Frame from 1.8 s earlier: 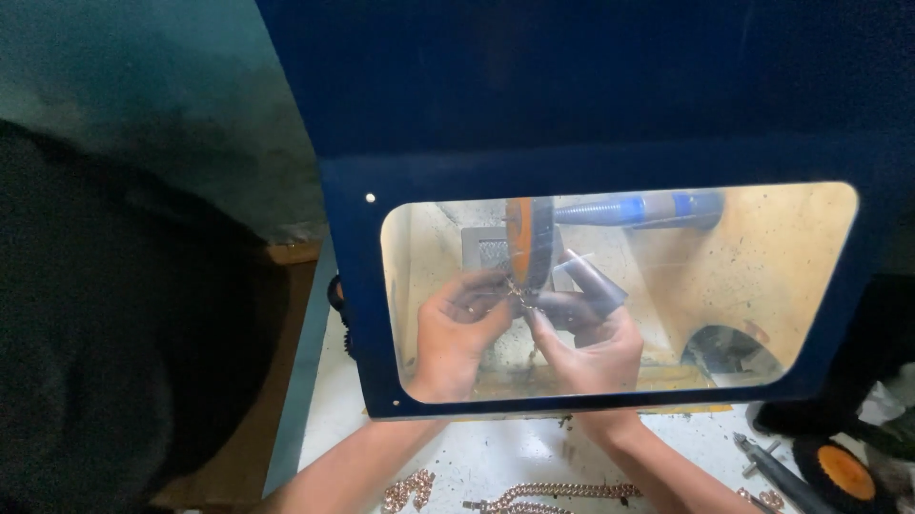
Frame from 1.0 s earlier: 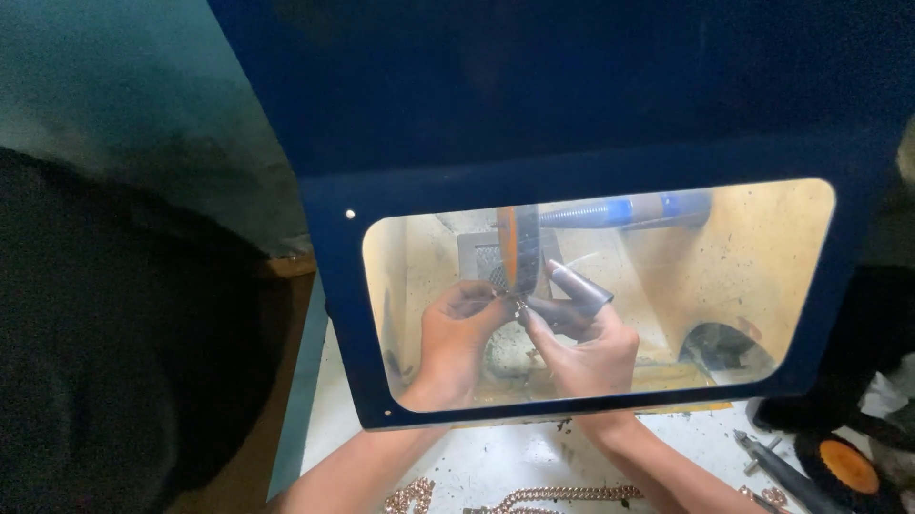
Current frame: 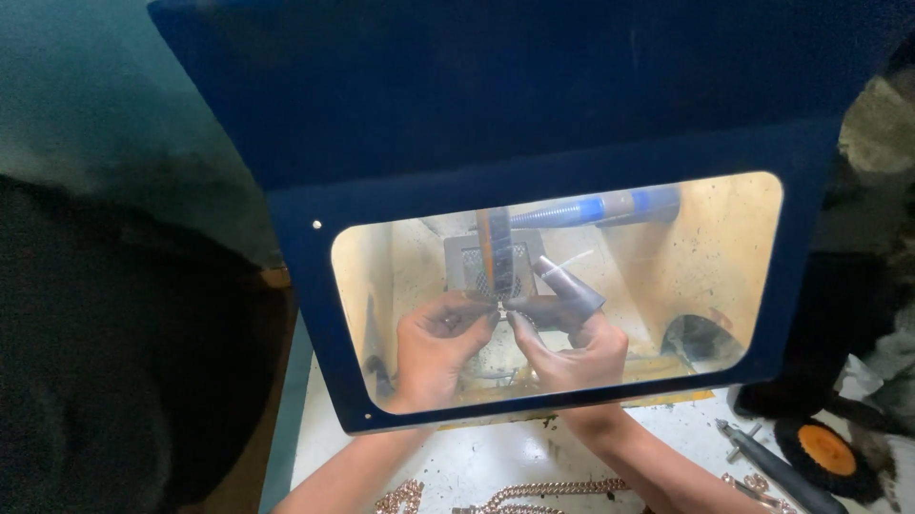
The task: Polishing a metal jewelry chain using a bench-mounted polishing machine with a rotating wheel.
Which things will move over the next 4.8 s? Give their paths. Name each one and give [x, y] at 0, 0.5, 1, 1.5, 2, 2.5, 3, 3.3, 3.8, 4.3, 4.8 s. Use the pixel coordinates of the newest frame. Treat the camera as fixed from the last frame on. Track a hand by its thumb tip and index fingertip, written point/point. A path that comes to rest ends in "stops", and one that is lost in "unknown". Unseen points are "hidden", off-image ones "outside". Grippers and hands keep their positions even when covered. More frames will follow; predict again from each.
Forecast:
left hand: [501, 320]/[486, 303] [504, 294]/[488, 296] [494, 304]/[477, 293] [497, 318]/[493, 307] [493, 294]/[495, 297] [492, 298]/[492, 289] [494, 312]/[494, 296] [492, 319]/[493, 304] [497, 315]/[490, 287] [492, 318]/[492, 307] [501, 315]/[488, 301]
right hand: [507, 320]/[538, 261] [501, 311]/[523, 264] [497, 317]/[527, 260] [506, 325]/[537, 263] [502, 315]/[529, 269] [495, 316]/[527, 261] [502, 322]/[512, 289] [504, 320]/[507, 306] [503, 316]/[523, 253] [498, 317]/[517, 255] [503, 311]/[529, 262]

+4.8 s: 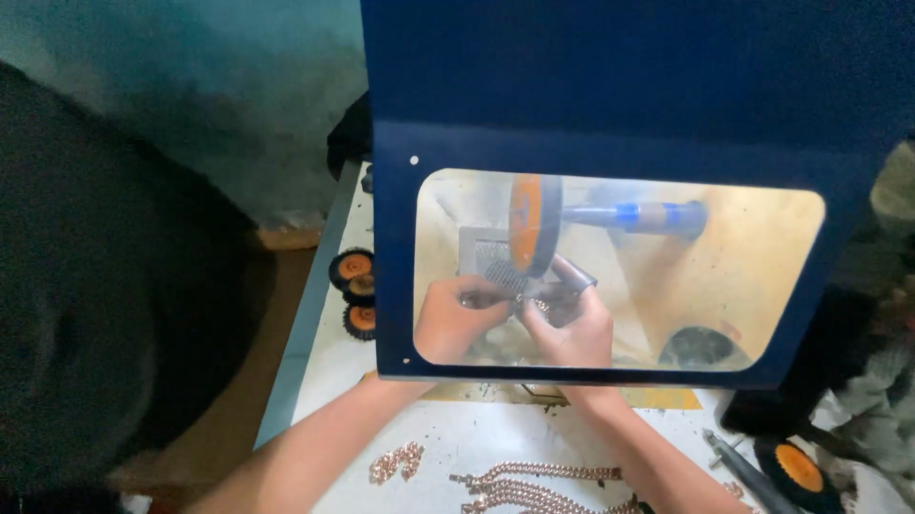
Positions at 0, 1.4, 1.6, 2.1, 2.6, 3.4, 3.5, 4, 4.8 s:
left hand: [523, 304]/[509, 290] [528, 277]/[517, 272] [527, 274]/[517, 269] [520, 290]/[513, 275] [517, 294]/[518, 281] [530, 273]/[524, 275] [529, 275]/[521, 278] [526, 305]/[527, 293] [532, 283]/[521, 284]
right hand: [524, 301]/[555, 259] [526, 293]/[561, 250] [526, 295]/[559, 254] [528, 306]/[564, 258] [533, 302]/[569, 254] [527, 294]/[561, 253] [524, 294]/[559, 255] [542, 313]/[583, 254] [535, 299]/[563, 254]

